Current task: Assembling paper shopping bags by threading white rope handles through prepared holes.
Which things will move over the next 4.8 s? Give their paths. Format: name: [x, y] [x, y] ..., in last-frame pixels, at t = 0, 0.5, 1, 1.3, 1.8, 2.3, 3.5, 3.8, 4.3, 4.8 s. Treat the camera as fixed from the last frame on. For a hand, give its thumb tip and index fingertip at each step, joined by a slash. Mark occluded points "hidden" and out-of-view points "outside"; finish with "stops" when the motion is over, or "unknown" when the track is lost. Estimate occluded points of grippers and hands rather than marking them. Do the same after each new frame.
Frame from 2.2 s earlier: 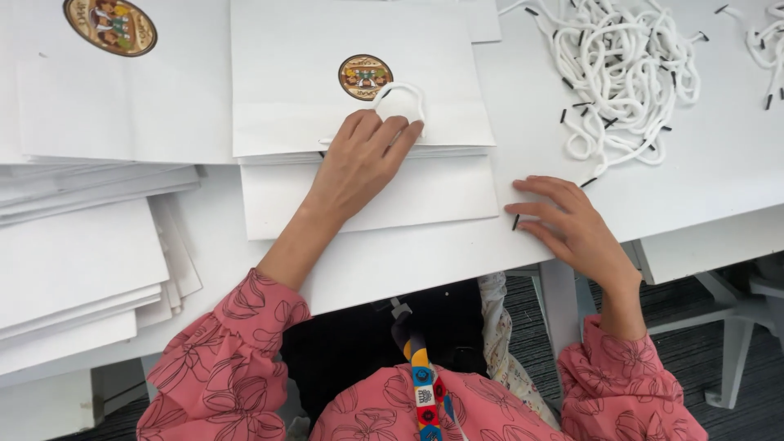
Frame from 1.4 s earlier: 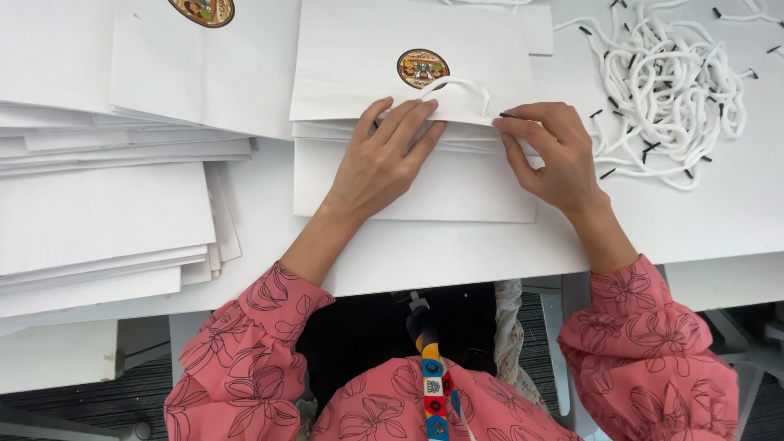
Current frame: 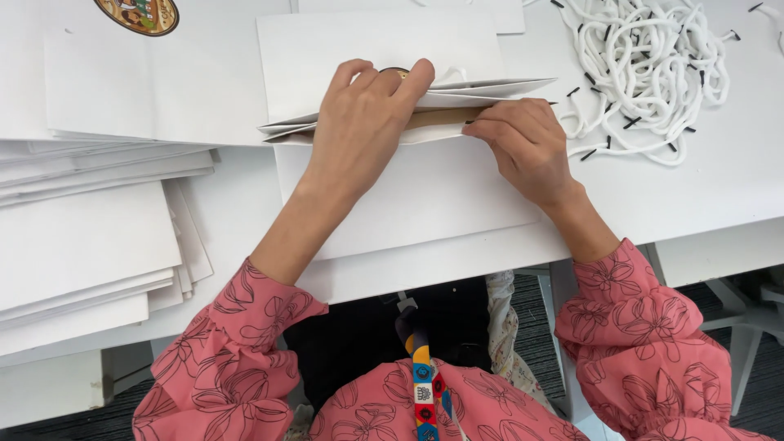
white paper bag with round logo and rope handle: [402, 129] [400, 136] [393, 138] [393, 138] [394, 139] [392, 137] [396, 136] [399, 131] [400, 105] [378, 126]
white rope handle with black tips: [503, 138] [506, 125] [508, 111] [497, 118] [493, 122] [486, 129] [502, 133] [503, 133] [541, 111] [524, 108]
left hand: [396, 96]/[413, 78] [439, 151]/[451, 128] [435, 90]/[435, 88] [439, 88]/[440, 91] [450, 79]/[437, 100] [443, 103]/[452, 99] [444, 115]/[447, 103] [441, 116]/[443, 106] [401, 136]/[405, 114] [360, 125]/[367, 115]
right hand: [479, 129]/[472, 131] [484, 132]/[480, 130] [494, 104]/[490, 98] [480, 108]/[482, 105] [477, 110]/[480, 110] [471, 116]/[472, 118] [461, 126]/[475, 117] [469, 127]/[479, 122] [500, 107]/[515, 121] [555, 118]/[552, 118]

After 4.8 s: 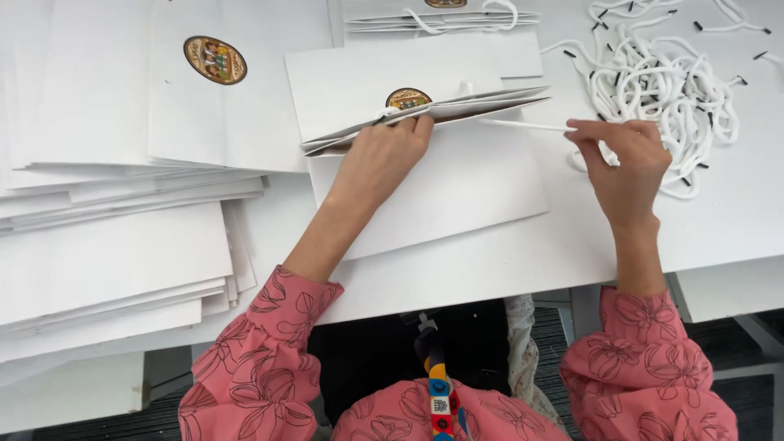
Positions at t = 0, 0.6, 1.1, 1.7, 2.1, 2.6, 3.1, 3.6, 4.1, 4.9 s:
white paper bag with round logo and rope handle: [419, 137] [378, 137] [396, 133] [451, 161] [446, 152] [445, 158] [442, 159] [446, 159] [442, 155] [447, 160]
white rope handle with black tips: [551, 127] [575, 149] [547, 176] [501, 192] [494, 210] [488, 211] [485, 210] [509, 194] [514, 167] [510, 190]
left hand: [404, 135]/[410, 127] [361, 149]/[371, 140] [346, 148]/[351, 146] [396, 153]/[409, 147] [398, 149]/[409, 146] [400, 153]/[410, 151] [397, 157]/[408, 155] [401, 167]/[410, 166] [400, 165]/[406, 160] [385, 187]/[390, 177]
right hand: [580, 138]/[577, 137] [652, 178]/[647, 171] [634, 166]/[634, 162] [422, 201]/[424, 192] [421, 196]/[421, 187] [422, 176]/[428, 170] [426, 173]/[426, 169] [424, 177]/[425, 173] [414, 181]/[423, 180] [430, 205]/[421, 198]

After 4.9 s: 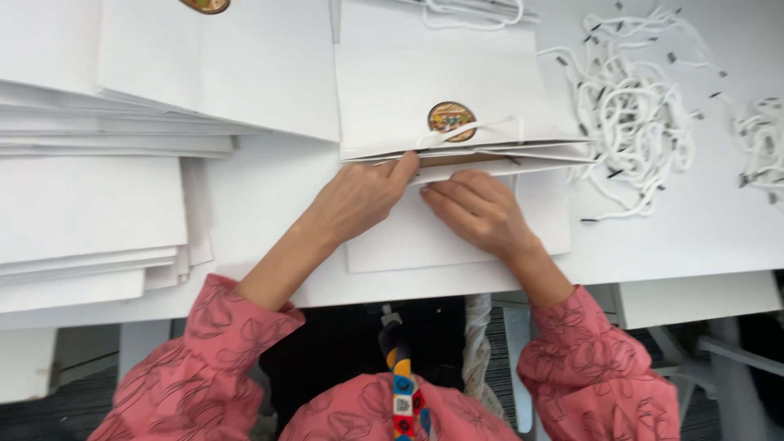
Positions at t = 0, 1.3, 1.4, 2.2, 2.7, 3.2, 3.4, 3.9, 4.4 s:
white paper bag with round logo and rope handle: [456, 153] [452, 154] [452, 163] [551, 130] [472, 1] [472, 1] [498, 3] outside outside
white rope handle with black tips: [516, 190] [481, 246] [484, 253] [598, 241] [522, 0] stops
white paper bag with round logo: [220, 47] [220, 47] [220, 47] [220, 47] [247, 3] outside [186, 67] [439, 185] [430, 201]
left hand: [389, 175]/[396, 165] [377, 222]/[370, 191] [393, 253]/[384, 200] [395, 199]/[444, 191] [352, 119]/[333, 45] [289, 54]/[320, 26] [338, 168]/[365, 134] [370, 286]/[418, 272] [281, 203]/[347, 159]
right hand: [436, 198]/[429, 190] [480, 301]/[486, 243] [481, 295]/[486, 248] [588, 225]/[588, 207] [467, 115]/[465, 83] [434, 46]/[442, 45] [425, 37]/[430, 24] [587, 124]/[538, 128] [540, 208]/[532, 183]

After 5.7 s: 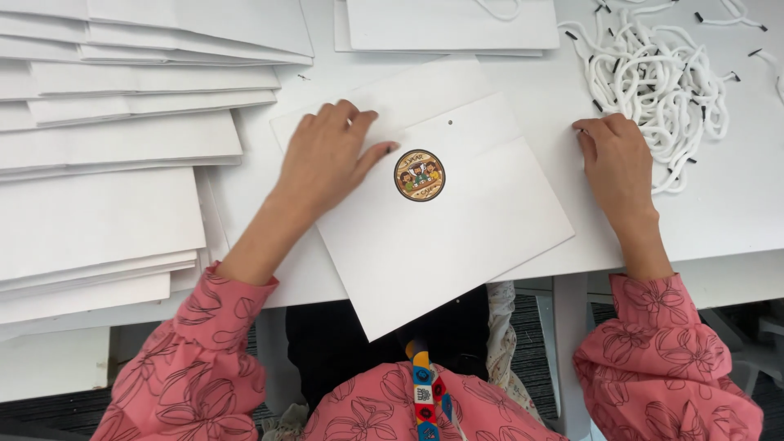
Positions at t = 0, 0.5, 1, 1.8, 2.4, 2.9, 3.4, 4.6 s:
white rope handle with black tips: [603, 132] [524, 154] [510, 143] [507, 141] [510, 145] [508, 147] [551, 126] [559, 138]
left hand: [388, 144]/[370, 118] [426, 176]/[413, 134] [444, 163]/[427, 118] [449, 156]/[439, 115] [445, 147]/[444, 118] [446, 145]/[451, 112] [446, 140]/[449, 110] [447, 135]/[447, 109]
right hand: [581, 138]/[581, 128] [493, 146]/[482, 131] [466, 140]/[457, 130] [471, 135]/[466, 127] [472, 132]/[467, 125] [466, 129]/[470, 124] [466, 130]/[468, 125] [468, 149]/[467, 119]

